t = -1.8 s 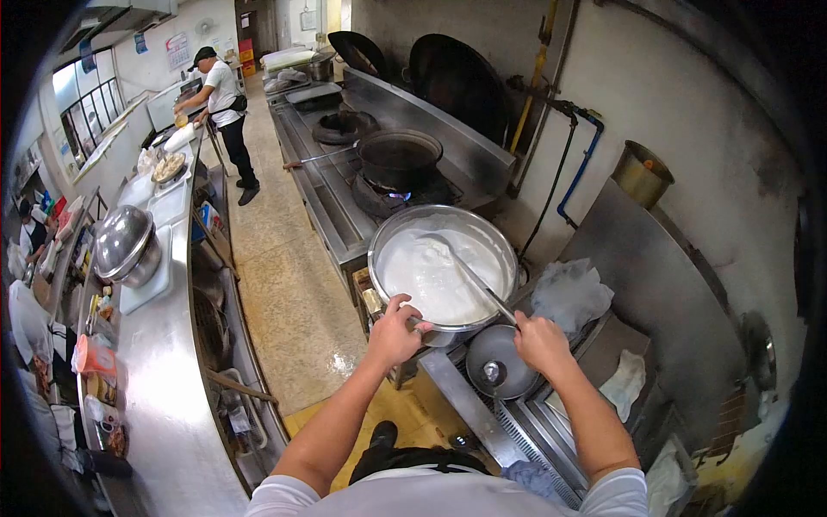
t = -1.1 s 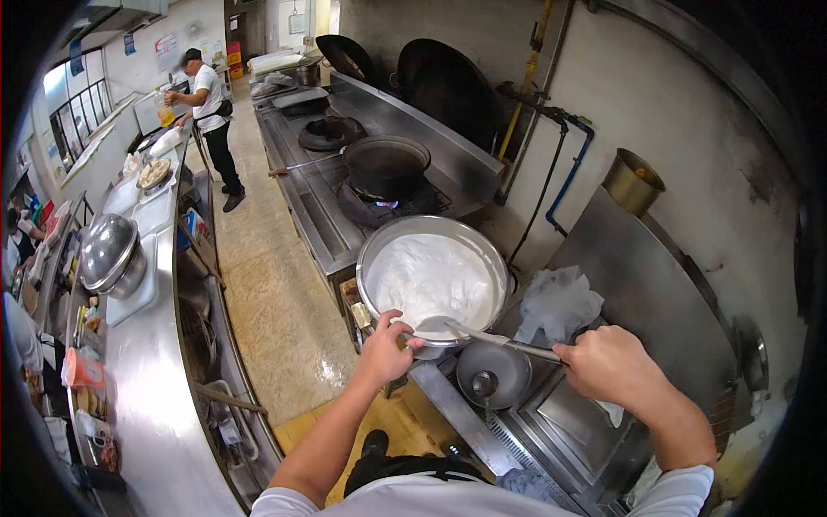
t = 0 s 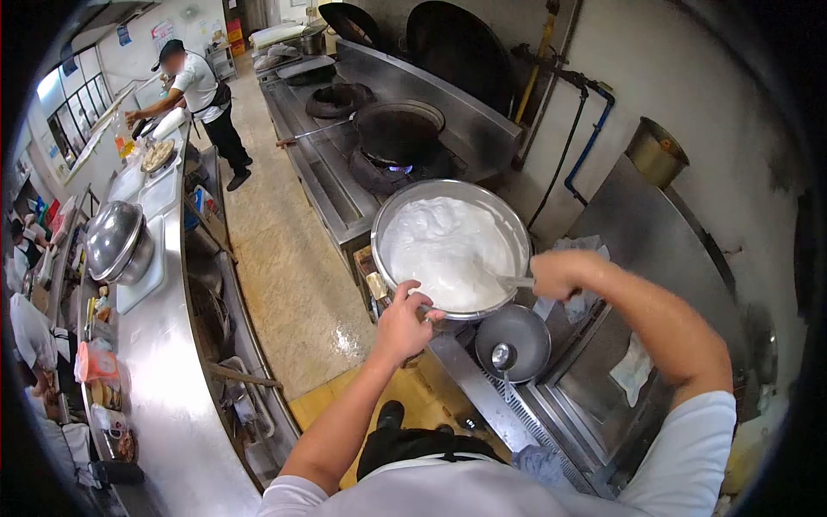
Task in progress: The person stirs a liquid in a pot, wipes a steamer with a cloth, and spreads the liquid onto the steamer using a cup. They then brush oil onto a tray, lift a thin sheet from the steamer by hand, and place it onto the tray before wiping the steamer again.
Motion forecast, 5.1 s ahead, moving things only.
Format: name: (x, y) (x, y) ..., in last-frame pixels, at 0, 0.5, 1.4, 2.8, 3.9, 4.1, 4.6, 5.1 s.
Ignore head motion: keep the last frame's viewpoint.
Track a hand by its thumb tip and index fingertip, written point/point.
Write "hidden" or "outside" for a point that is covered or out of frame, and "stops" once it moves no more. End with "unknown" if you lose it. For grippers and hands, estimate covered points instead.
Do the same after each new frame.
long-handled metal ladle: (517, 282) (480, 294) (478, 303) (498, 264) (513, 309) (487, 304) (512, 275) (477, 304)
right hand: (547, 294)/(556, 297) (500, 316)/(503, 316) (495, 316)/(508, 330) (535, 314)/(543, 309) (569, 330)/(565, 318) (513, 328)/(506, 310) (539, 297)/(538, 291) (496, 315)/(494, 322)

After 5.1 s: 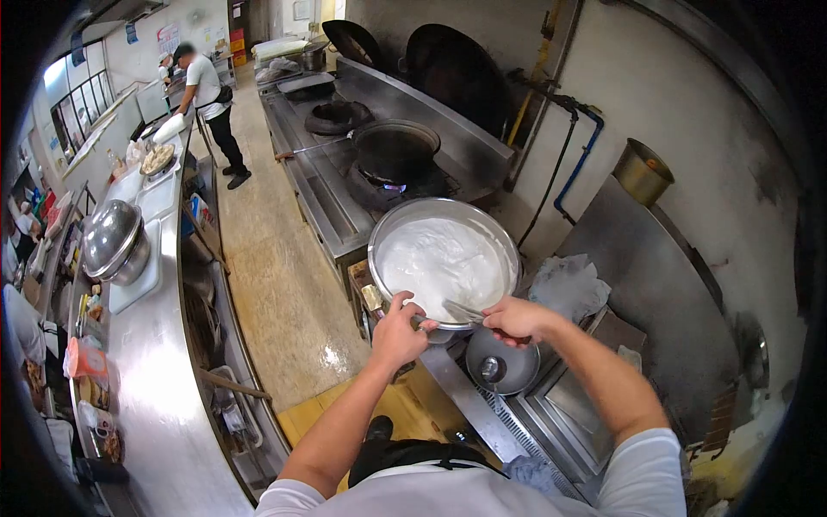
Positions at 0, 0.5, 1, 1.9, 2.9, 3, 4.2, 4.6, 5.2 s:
long-handled metal ladle: (469, 314) (466, 299) (488, 276) (484, 317) (486, 280) (495, 283) (476, 293) (493, 268) (489, 298)
right hand: (487, 324)/(485, 331) (498, 355)/(493, 334) (521, 353)/(528, 339) (560, 366)/(563, 354) (516, 315)/(510, 294) (523, 314)/(516, 296) (502, 357)/(499, 335) (523, 346)/(530, 322) (545, 348)/(537, 323)

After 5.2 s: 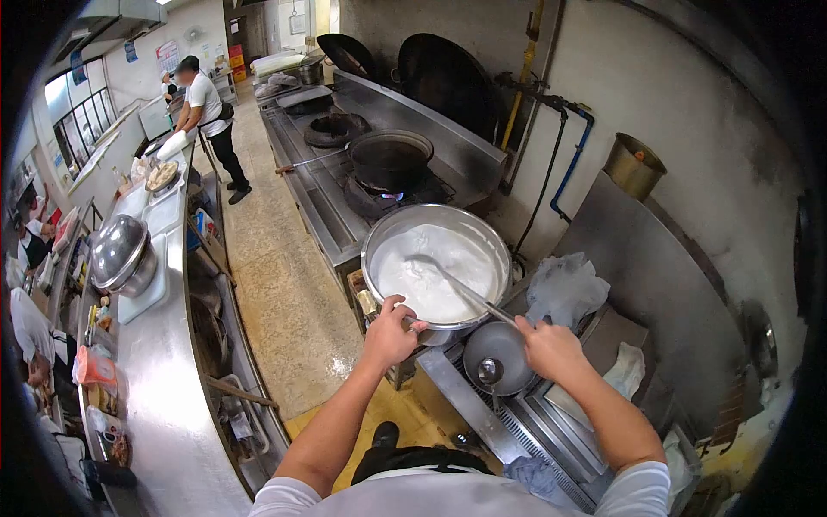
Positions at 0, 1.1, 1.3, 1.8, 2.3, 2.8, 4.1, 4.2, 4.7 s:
long-handled metal ladle: (476, 297) (477, 286) (497, 291) (455, 314) (466, 298) (479, 271) (458, 313) (463, 302) (497, 298)
right hand: (533, 344)/(524, 320) (503, 314)/(501, 297) (517, 307)/(519, 305) (469, 324)/(479, 335) (493, 350)/(487, 357) (519, 339)/(526, 319) (477, 334)/(477, 327) (482, 323)/(481, 308) (510, 299)/(522, 302)

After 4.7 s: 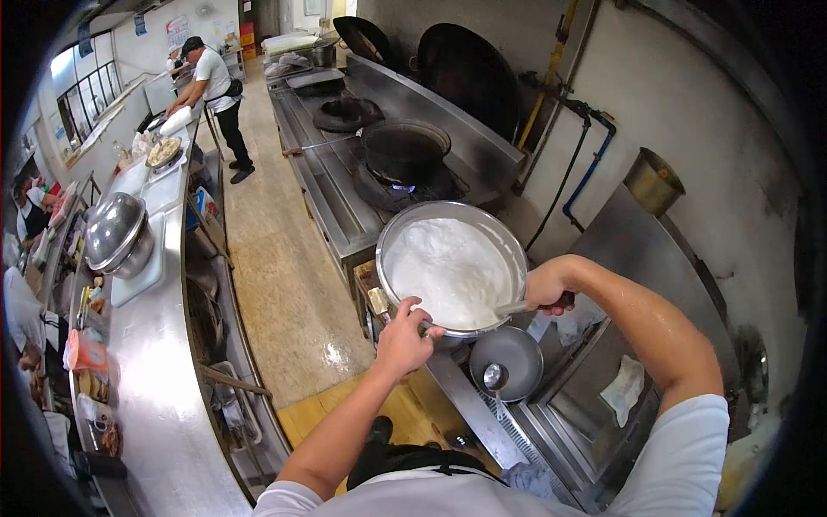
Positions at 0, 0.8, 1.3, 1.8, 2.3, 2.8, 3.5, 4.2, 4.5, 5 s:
long-handled metal ladle: (517, 308) (477, 302) (492, 299) (501, 316) (516, 326) stops
stainless steel steamer lid: (612, 386) (612, 386) (612, 386) (612, 386) (622, 389) (617, 389) (620, 384) (603, 404) (210, 473) (166, 471)
small folded towel: (623, 388) (623, 388) (623, 388) (623, 388) (635, 386) (632, 385) (633, 389) (638, 468) outside (152, 477)
left hand: (438, 332)/(427, 323) (442, 333)/(430, 323) (437, 333)/(431, 314) (487, 390)/(493, 378) (544, 452)/(548, 442) (575, 463)/(577, 453) (538, 481)/(539, 471) outside outside outside
right hand: (533, 311)/(545, 316) (508, 361)/(502, 343) (498, 388)/(510, 363) (526, 353)/(532, 326) (641, 383)/(643, 387) (641, 377)/(643, 380) (644, 385)/(646, 388) (654, 480)/(664, 476) outside (141, 483)/(136, 473)

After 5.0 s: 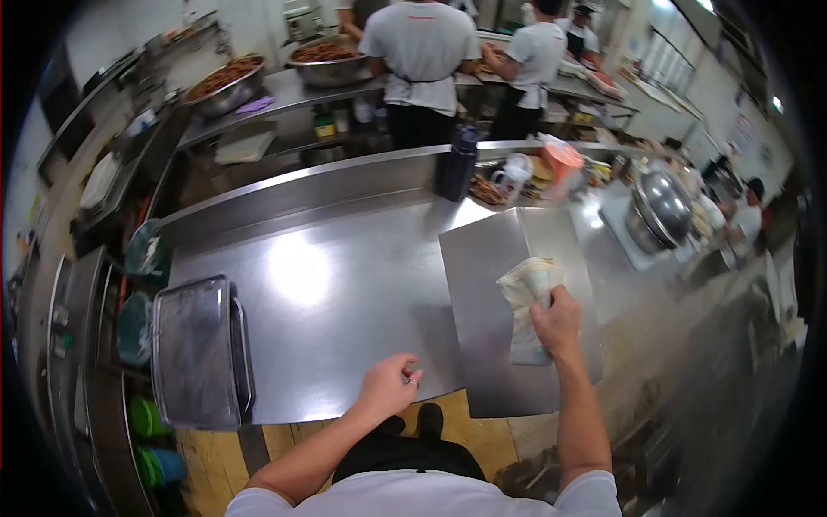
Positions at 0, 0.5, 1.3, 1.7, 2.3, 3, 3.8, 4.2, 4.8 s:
stainless steel steamer lid: (519, 310) (451, 286) (445, 285) (450, 289) (450, 289) hidden hidden hidden hidden
small folded towel: (530, 305) (457, 272) (445, 271) (455, 279) (455, 279) hidden hidden hidden hidden
left hand: (420, 373)/(414, 361) (390, 389)/(380, 383) (409, 379)/(399, 370) (422, 398)/(422, 387) outside outside unknown
right hand: (539, 302)/(549, 297) (461, 259)/(470, 254) (449, 269)/(460, 257) (479, 385)/(485, 379) outside unknown

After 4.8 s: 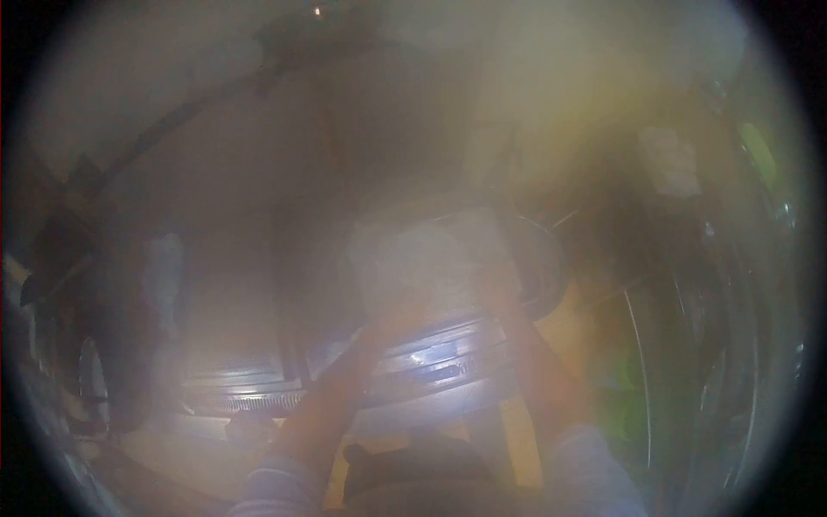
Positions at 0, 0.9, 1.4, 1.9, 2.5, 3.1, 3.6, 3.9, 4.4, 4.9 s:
large thin white cloth: (433, 265) (435, 283) (392, 222) (425, 272) (429, 262) (445, 267) (384, 253) (393, 254) (442, 207) (423, 234)
left hand: (412, 308)/(415, 292) (350, 260)/(345, 242) (165, 140)/(177, 137) (437, 306)/(430, 274) (482, 277)/(474, 276) (473, 252)/(459, 243) (246, 53)/(247, 88) (153, 100)/(161, 99) (119, 125)/(127, 101) (174, 162)/(173, 138)
right hand: (471, 280)/(469, 266) (510, 284)/(510, 263) (581, 173)/(575, 154) (404, 212)/(405, 183) (524, 315)/(518, 308) (477, 262)/(472, 256) (470, 294)/(463, 274) (600, 219)/(584, 206) (721, 96)/(698, 85) (662, 111)/(649, 95)

